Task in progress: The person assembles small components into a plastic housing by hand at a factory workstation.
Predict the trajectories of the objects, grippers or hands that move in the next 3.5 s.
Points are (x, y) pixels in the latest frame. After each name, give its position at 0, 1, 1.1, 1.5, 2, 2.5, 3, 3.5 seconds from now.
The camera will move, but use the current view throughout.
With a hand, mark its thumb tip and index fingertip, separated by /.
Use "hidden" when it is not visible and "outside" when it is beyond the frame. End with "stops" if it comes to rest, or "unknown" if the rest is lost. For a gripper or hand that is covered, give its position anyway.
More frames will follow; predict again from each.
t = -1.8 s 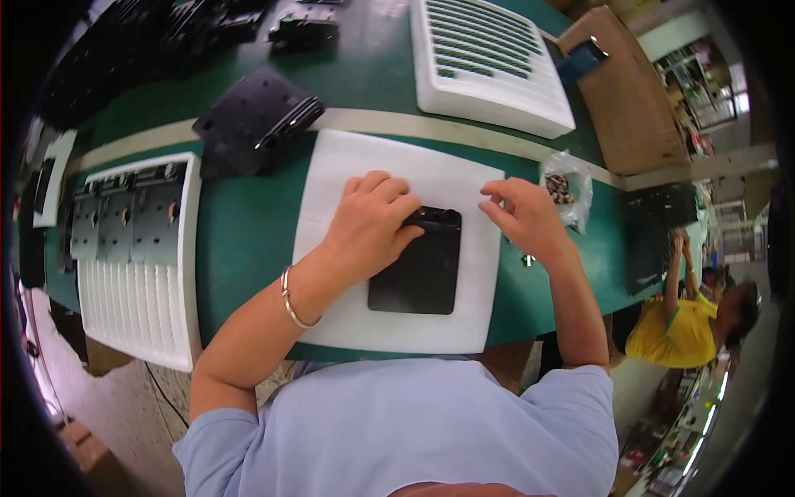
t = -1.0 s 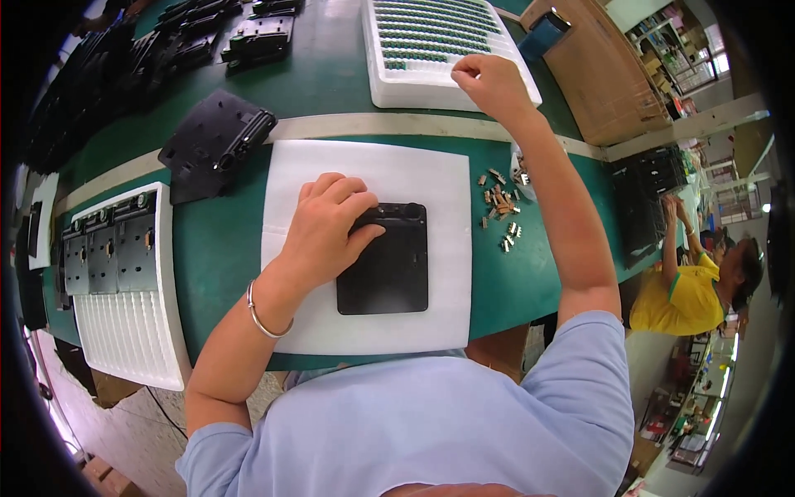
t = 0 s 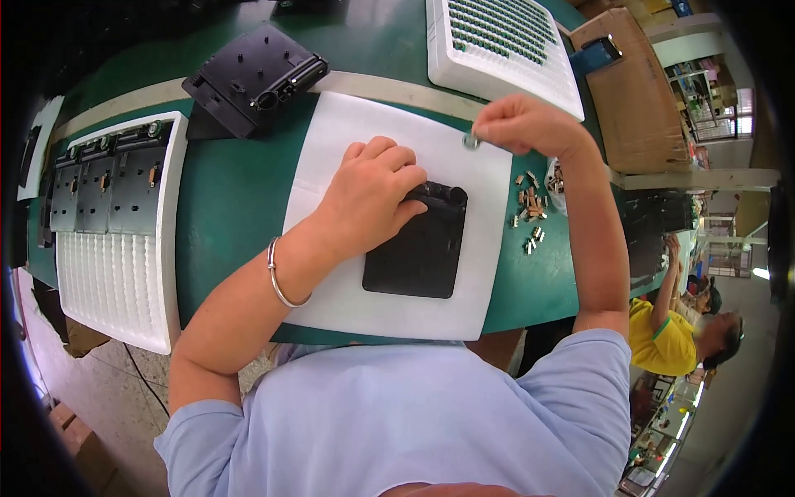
small round green circuit board: (471, 142) (465, 162) (465, 165) stops
right hand: (478, 124)/(477, 132) (472, 170)/(467, 154) (474, 170)/(468, 152) (471, 171)/(466, 154) (466, 181)/(462, 154) (470, 181)/(466, 161) (469, 181)/(463, 159) (463, 179)/(457, 160)

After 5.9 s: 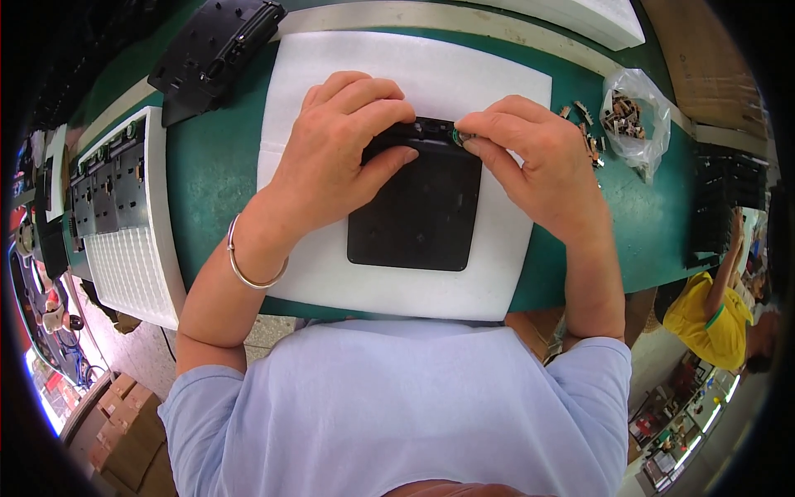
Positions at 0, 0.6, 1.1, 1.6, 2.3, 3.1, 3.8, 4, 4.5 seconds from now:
small copper-colored switch: hidden hidden hidden hidden hidden (580, 199) (560, 204) stops
right hand: (474, 141)/(472, 128) (473, 145)/(470, 129) (474, 144)/(472, 128) (475, 148)/(475, 125) (493, 129)/(495, 115) (572, 213)/(579, 189) (567, 213)/(568, 199) (562, 215)/(565, 204) (568, 210)/(574, 201)

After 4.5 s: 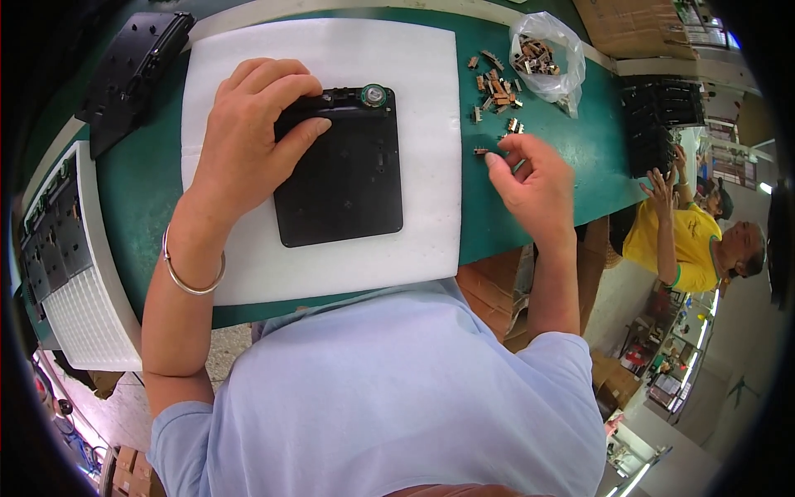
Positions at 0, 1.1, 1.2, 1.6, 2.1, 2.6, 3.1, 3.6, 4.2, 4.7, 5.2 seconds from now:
black plastic housing: (339, 168) (338, 168) (337, 168) (341, 166) (345, 167) (344, 167) (345, 166) (359, 168) (295, 164) (70, 268) (45, 320)
small round green circuit board: (374, 96) (374, 96) (374, 96) (374, 96) (374, 96) (374, 96) (374, 96) (374, 96) (299, 86) (39, 216) hidden
small copper-colored switch: (481, 152) (465, 153) (460, 154) (403, 147) (392, 157) (392, 158) (390, 158) (400, 160) (329, 155) (61, 263) (38, 305)
left hand: (316, 120)/(312, 94) (311, 122)/(312, 92) (310, 121)/(311, 92) (315, 120)/(313, 91) (321, 116)/(316, 88) (320, 117)/(314, 90) (323, 117)/(319, 92) (338, 128)/(332, 98) (262, 126)/(251, 98) (43, 253)/(31, 237) unknown
right hand: (496, 156)/(501, 146) (470, 160)/(466, 139) (463, 162)/(457, 143) (413, 154)/(406, 136) (400, 164)/(395, 147) (399, 167)/(394, 151) (407, 168)/(402, 141) (411, 175)/(404, 149) (452, 146)/(445, 132) (450, 140)/(440, 128) (464, 135)/(456, 127)

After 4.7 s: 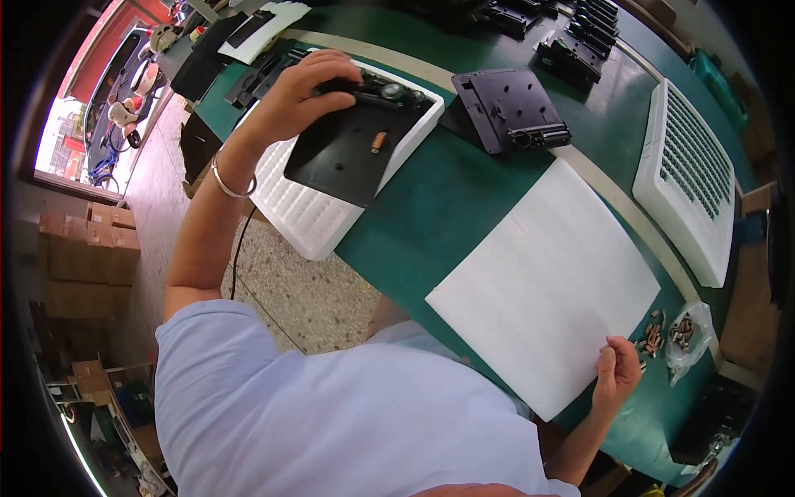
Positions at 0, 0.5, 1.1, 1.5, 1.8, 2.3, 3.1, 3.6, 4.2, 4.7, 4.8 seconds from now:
black plastic housing: (352, 140) (248, 108) (288, 115) (352, 135) (360, 133) (366, 139) (375, 138) stops
small round green circuit board: (393, 92) (268, 69) (321, 76) (393, 98) (398, 100) (406, 108) (411, 102) stops
small copper-colored switch: (379, 142) (268, 99) (311, 114) (378, 137) (381, 137) (384, 144) (392, 139) stops
black plastic housing: (292, 81) (292, 81) (292, 81) (292, 81) (292, 81) (292, 81) (292, 81) (293, 85) (288, 92) (272, 94) (271, 91)
white ridged foam tray: (325, 163) (325, 163) (325, 163) (325, 163) (325, 163) (325, 163) (337, 152) (342, 155) (340, 155) (332, 152) (332, 152)
left hand: (349, 102)/(353, 80) (244, 84)/(246, 71) (294, 88)/(298, 70) (362, 104)/(370, 88) (366, 105)/(377, 90) (377, 110)/(388, 95) (267, 82)/(263, 75) (269, 89)/(270, 90) (266, 94)/(268, 98) (244, 104)/(248, 107) (242, 105)/(246, 107)
right hand: (608, 351)/(609, 340) (616, 354)/(615, 346) (620, 352)/(622, 342) (620, 352)/(620, 343) (619, 352)/(620, 343) (619, 351)/(621, 342) (625, 346)/(625, 337) stops

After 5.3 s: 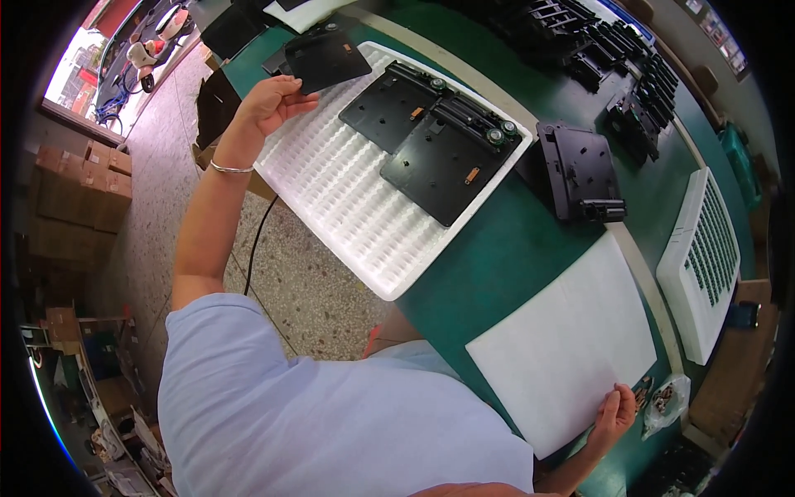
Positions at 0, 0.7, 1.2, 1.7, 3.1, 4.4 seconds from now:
black plastic housing: (325, 58) (352, 89) (357, 93) (359, 94) (357, 97) (382, 97)
left hand: (297, 78)/(298, 82) (332, 114)/(340, 117) (338, 115)/(345, 120) (345, 114)/(334, 131) (317, 108)/(321, 122) (269, 149)/(274, 148)
right hand: (614, 394)/(615, 386) (614, 394)/(615, 386) (614, 394)/(615, 386) (614, 395)/(615, 387) (608, 318)/(612, 299) (374, 71)/(378, 53)

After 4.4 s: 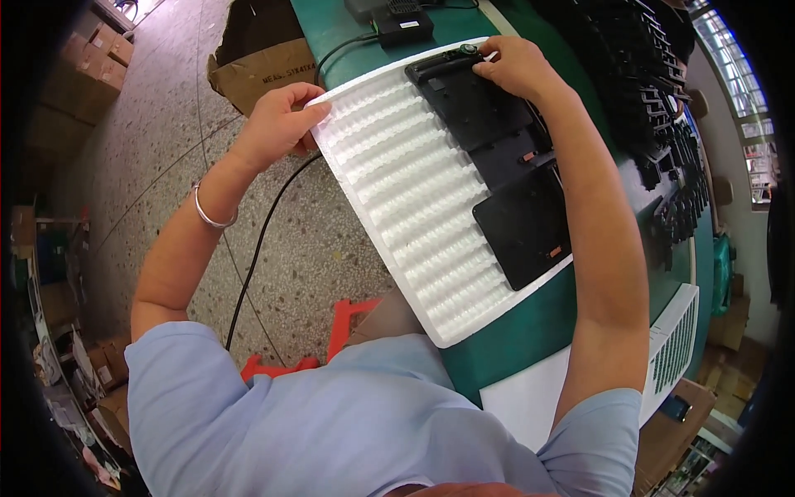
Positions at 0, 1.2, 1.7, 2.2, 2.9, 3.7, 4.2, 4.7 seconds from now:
black plastic housing: (472, 99) (457, 107) (388, 144) (388, 148) (386, 149) (389, 148) (385, 145) (386, 142)
black plastic housing: (503, 147) (503, 147) (503, 147) (503, 147) (505, 137) (500, 101) (484, 102) (480, 106)
left hand: (327, 106)/(329, 103) (325, 99)/(329, 106) (309, 85)/(325, 105) (319, 95)/(331, 105) (335, 117)/(331, 99) (343, 129)/(332, 93) (335, 121)/(319, 78) (350, 112)/(348, 90)
right hand: (476, 68)/(485, 50) (459, 60)/(455, 50) (390, 80)/(388, 68) (518, 69)/(529, 62) (522, 109)/(543, 98) (481, 50)/(469, 43) (477, 71)/(472, 55) (467, 72)/(461, 56)

